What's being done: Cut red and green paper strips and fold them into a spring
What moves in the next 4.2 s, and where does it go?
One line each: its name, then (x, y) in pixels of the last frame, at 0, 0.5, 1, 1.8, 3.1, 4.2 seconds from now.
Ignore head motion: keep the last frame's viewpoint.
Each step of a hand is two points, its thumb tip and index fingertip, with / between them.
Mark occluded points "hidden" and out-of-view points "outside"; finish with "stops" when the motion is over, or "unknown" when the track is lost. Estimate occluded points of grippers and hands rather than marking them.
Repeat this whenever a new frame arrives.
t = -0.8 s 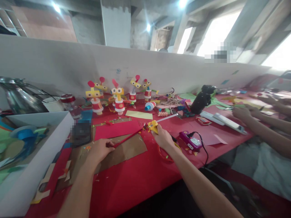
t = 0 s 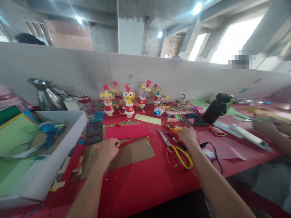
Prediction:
narrow red paper strip: (133, 139) (142, 126) (141, 133) (135, 132) (111, 134) (134, 135)
left hand: (118, 144)/(121, 146) (124, 137)/(126, 140) (126, 140)/(126, 143) (116, 137)/(118, 138) (123, 135)/(120, 137) (125, 135)/(122, 135)
right hand: (178, 129)/(179, 129) (126, 137)/(127, 141) (135, 133)/(135, 135) (154, 123)/(155, 123) (131, 139)/(132, 143) (133, 134)/(133, 136)

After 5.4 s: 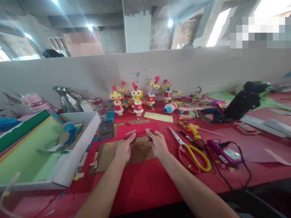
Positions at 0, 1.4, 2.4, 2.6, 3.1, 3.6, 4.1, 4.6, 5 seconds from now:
narrow red paper strip: (140, 134) (139, 136) (134, 137) (134, 138) (127, 140) (127, 138) (134, 136) (131, 137) (123, 128)
left hand: (134, 133)/(133, 130) (138, 135)/(138, 133) (120, 134)/(119, 133) (134, 138)/(136, 137) (133, 137)/(132, 136) (115, 132)/(114, 134) (129, 135)/(128, 135) (113, 134)/(112, 133) (98, 141)/(98, 139)
right hand: (147, 130)/(148, 131) (143, 132)/(145, 137) (144, 133)/(146, 137) (138, 138)/(138, 141) (140, 135)/(142, 139) (155, 126)/(157, 128) (141, 134)/(141, 138) (152, 128)/(153, 129) (147, 137)/(145, 136)

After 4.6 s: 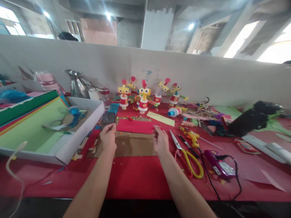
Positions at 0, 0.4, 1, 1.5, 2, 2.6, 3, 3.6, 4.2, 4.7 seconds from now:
narrow red paper strip: (133, 131) (126, 121) (135, 129) (135, 131) (132, 129) (138, 141) (136, 140) (139, 135) (135, 135) (135, 134)
left hand: (116, 125)/(115, 124) (101, 128)/(100, 127) (112, 125)/(111, 126) (116, 126)/(115, 126) (116, 125)/(115, 126) (116, 130)/(118, 126) (128, 137)/(131, 135) (133, 138)/(138, 137) (48, 123)/(44, 125) (26, 132)/(18, 133)
right hand: (155, 127)/(155, 128) (148, 134)/(145, 133) (139, 138)/(137, 131) (141, 136)/(138, 128) unknown

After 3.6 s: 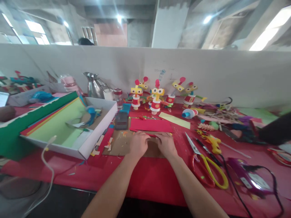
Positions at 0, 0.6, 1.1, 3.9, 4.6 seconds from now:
light green paper sheet: (61, 124) (61, 124) (63, 123) (145, 167) (148, 171)
left hand: (146, 138)/(151, 138) (71, 120)/(67, 122) (53, 127)/(47, 128) (99, 209)/(115, 200) (103, 185)/(113, 181)
right hand: (158, 137)/(153, 135) (156, 138)/(151, 136) (157, 138)/(151, 135) (185, 201)/(170, 188) (194, 197)/(178, 189)

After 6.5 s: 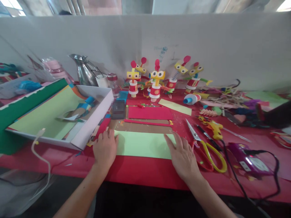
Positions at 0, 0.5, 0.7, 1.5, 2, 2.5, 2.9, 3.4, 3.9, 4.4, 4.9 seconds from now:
light green paper sheet: (143, 144) (144, 144) (143, 145) (147, 144) (142, 144) (157, 135) (161, 131) (157, 139) (152, 136) (127, 111) (115, 111)
left hand: (116, 137)/(113, 131) (133, 144)/(124, 133) (136, 147)/(124, 133) (139, 150)/(122, 133) (134, 139)/(133, 135) (144, 141)/(142, 135) (145, 151)/(142, 142) (137, 160)/(136, 149) (154, 129)/(153, 127) (129, 111)/(126, 109) (116, 109)/(114, 106)
right hand: (176, 147)/(163, 136) (152, 151)/(151, 143) (149, 152)/(148, 139) (176, 168)/(177, 151) (176, 166)/(177, 150) (154, 148)/(148, 141) (156, 149)/(151, 144) (187, 118)/(183, 123) (170, 123)/(165, 124) (203, 154)/(201, 148) unknown

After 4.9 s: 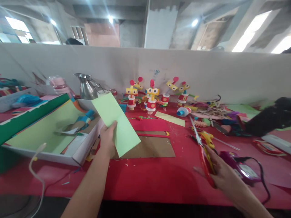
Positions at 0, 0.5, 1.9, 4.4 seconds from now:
light green paper sheet: (116, 124) (113, 123) (117, 124) (122, 125)

